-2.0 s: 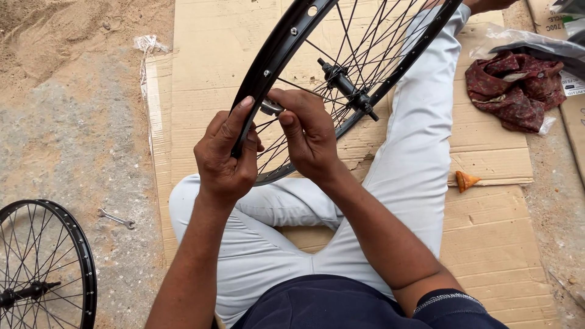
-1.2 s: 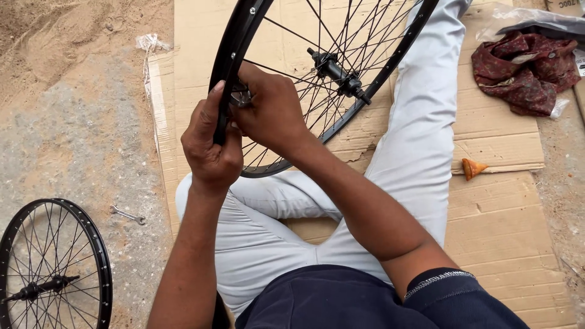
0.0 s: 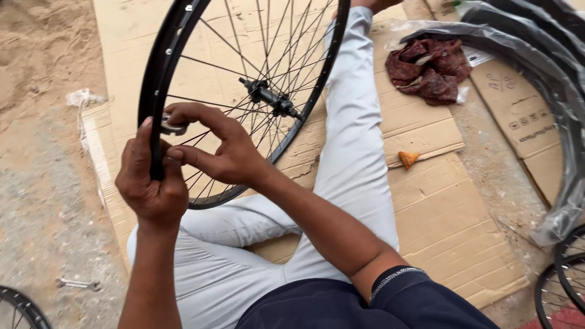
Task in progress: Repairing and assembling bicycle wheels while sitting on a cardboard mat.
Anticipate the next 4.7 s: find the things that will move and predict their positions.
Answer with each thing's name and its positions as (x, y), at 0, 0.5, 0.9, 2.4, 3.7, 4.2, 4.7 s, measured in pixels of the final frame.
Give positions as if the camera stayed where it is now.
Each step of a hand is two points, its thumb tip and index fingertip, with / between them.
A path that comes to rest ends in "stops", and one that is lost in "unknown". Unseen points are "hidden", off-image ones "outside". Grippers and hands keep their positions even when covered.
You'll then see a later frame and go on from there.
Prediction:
black spoked bicycle wheel: (269, 97) (276, 86) (274, 100) (254, 91) (251, 104) (252, 100) (255, 114)
round metal spoke wrench: (173, 125) (208, 96) (212, 121) hidden (163, 125) (177, 94) (158, 124)
left hand: (165, 151)/(147, 118) (188, 156)/(164, 129) (169, 162)/(151, 130) (161, 155)/(181, 156) (152, 153)/(135, 122) (171, 155)/(144, 121) (156, 157)/(134, 120)
right hand: (172, 145)/(168, 113) (216, 105)/(222, 89) (217, 125)/(218, 107) unknown

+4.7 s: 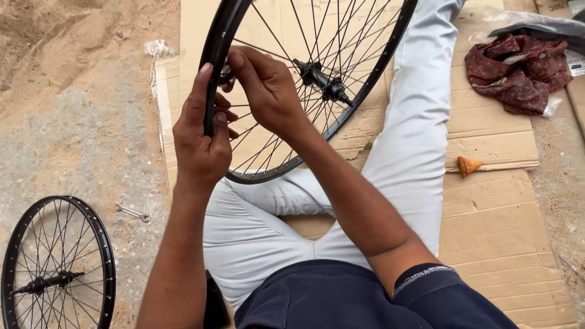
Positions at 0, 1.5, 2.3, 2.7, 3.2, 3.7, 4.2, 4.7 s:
black spoked bicycle wheel: (322, 80) (321, 78) (315, 76) (309, 74) (310, 76) stops
round metal spoke wrench: (226, 77) (223, 85) (215, 70) (247, 95) (218, 103) (216, 102) (222, 106) (219, 99)
left hand: (218, 110)/(205, 69) (208, 111)/(197, 70) (204, 110)/(194, 66) (195, 110)/(192, 90) (190, 107)/(193, 89) (192, 111)/(195, 96) stops
right hand: (235, 66)/(218, 54) (215, 86)/(213, 57) (211, 95)/(209, 63) (246, 108)/(252, 92) (217, 107)/(219, 73) (222, 112)/(215, 95) (217, 111)/(220, 77) (217, 118)/(217, 85)

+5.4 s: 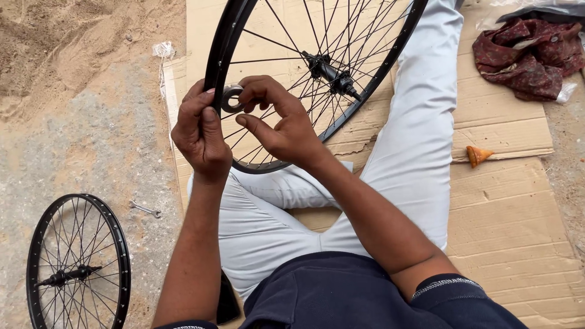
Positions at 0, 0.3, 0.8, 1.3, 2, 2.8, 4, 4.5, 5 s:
black spoked bicycle wheel: (329, 73) (331, 72) (332, 68) (329, 76) (326, 76) (319, 93) (320, 89) (334, 74) (331, 77)
round metal spoke wrench: (232, 98) (234, 96) (243, 77) (255, 84) (240, 84) (264, 95) (256, 88) (233, 79) (259, 100)
left hand: (208, 106)/(214, 92) (208, 104)/(214, 91) (231, 105)/(225, 83) (226, 117)/(221, 83) (223, 115)/(223, 74) (241, 114)/(241, 84) (239, 109)/(239, 80) (214, 110)/(214, 79) (204, 100)/(201, 70)
right hand: (233, 117)/(239, 85) (229, 116)/(234, 80) (242, 100)/(247, 84) (253, 102)/(253, 70) (247, 87)/(244, 67) (250, 103)/(252, 70) (246, 108)/(246, 70) (226, 112)/(234, 64) (259, 111)/(260, 87)

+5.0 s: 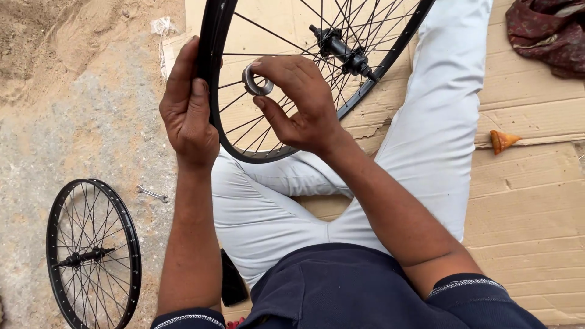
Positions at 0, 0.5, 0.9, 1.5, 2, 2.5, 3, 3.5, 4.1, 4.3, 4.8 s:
black spoked bicycle wheel: (341, 50) (332, 54) (336, 57) (331, 62) (340, 59) (341, 59) (345, 57) (345, 42) (339, 59) (343, 62) (336, 64)
round metal spoke wrench: (258, 80) (225, 90) (232, 93) (226, 101) (235, 91) (236, 92) (253, 81) (268, 53) (227, 68) (239, 72) (221, 70)
left hand: (197, 81)/(191, 46) (199, 80)/(192, 46) (202, 81)/(196, 49) (204, 84)/(198, 53) (205, 77)/(198, 45) (210, 79)/(204, 50) (223, 76)/(222, 48) (244, 114)/(233, 66) (219, 112)/(207, 60) (220, 111)/(213, 60) (214, 112)/(199, 65)
right hand: (258, 93)/(257, 65) (230, 98)/(222, 74) (231, 93)/(224, 71) (233, 109)/(230, 92) (236, 96)/(232, 78) (243, 90)/(242, 77) (243, 107)/(243, 73) (261, 80)/(262, 47) (225, 79)/(224, 65) (230, 75)/(228, 55) (225, 95)/(219, 55)

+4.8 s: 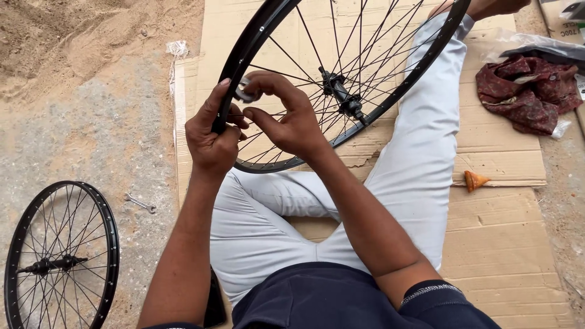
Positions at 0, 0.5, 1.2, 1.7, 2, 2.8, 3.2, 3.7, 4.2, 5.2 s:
black spoked bicycle wheel: (341, 94) (345, 95) (343, 97) (339, 92) (344, 95) (343, 92) (347, 93) (348, 91) (353, 92) (355, 86)
round metal spoke wrench: (245, 90) (249, 95) (248, 95) (273, 109) (248, 114) (251, 110) (258, 115) (257, 113) (263, 115) (290, 82)
left hand: (229, 126)/(227, 83) (234, 128)/(232, 84) (234, 128)/(231, 83) (225, 120)/(225, 104) (228, 117)/(233, 105) (230, 115)/(237, 101) (235, 117)/(242, 104) (238, 119)/(244, 106) (244, 117)/(249, 103) (272, 117)/(264, 84)
right hand: (245, 110)/(246, 77) (245, 98)/(244, 75) (241, 105)/(243, 82) (272, 123)/(276, 109) (249, 104)/(244, 95) (249, 129)/(256, 95) (258, 120)/(263, 93) (254, 132)/(259, 96) (259, 118)/(259, 94) (286, 104)/(293, 85)

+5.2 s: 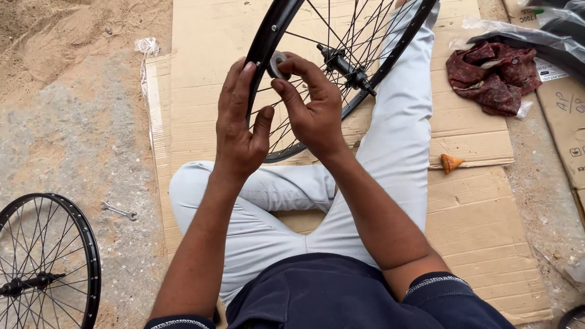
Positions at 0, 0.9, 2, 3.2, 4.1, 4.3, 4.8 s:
black spoked bicycle wheel: (345, 68) (329, 72) (330, 82) (338, 80) (330, 75) (333, 75) (333, 81)
round metal spoke wrench: (278, 66) (231, 84) (229, 92) (264, 67) (239, 86) (242, 87) (247, 90)
left hand: (261, 103)/(251, 68) (219, 110)/(212, 68) (217, 117)/(209, 76) (246, 110)/(220, 73) (226, 112)/(220, 75) (226, 114)/(221, 70) (228, 113)/(227, 72)
right hand: (275, 89)/(281, 69) (230, 96)/(228, 77) (235, 104)/(235, 87) (259, 90)/(263, 73) (239, 104)/(243, 81) (232, 100)/(241, 70) (249, 97)/(251, 76)

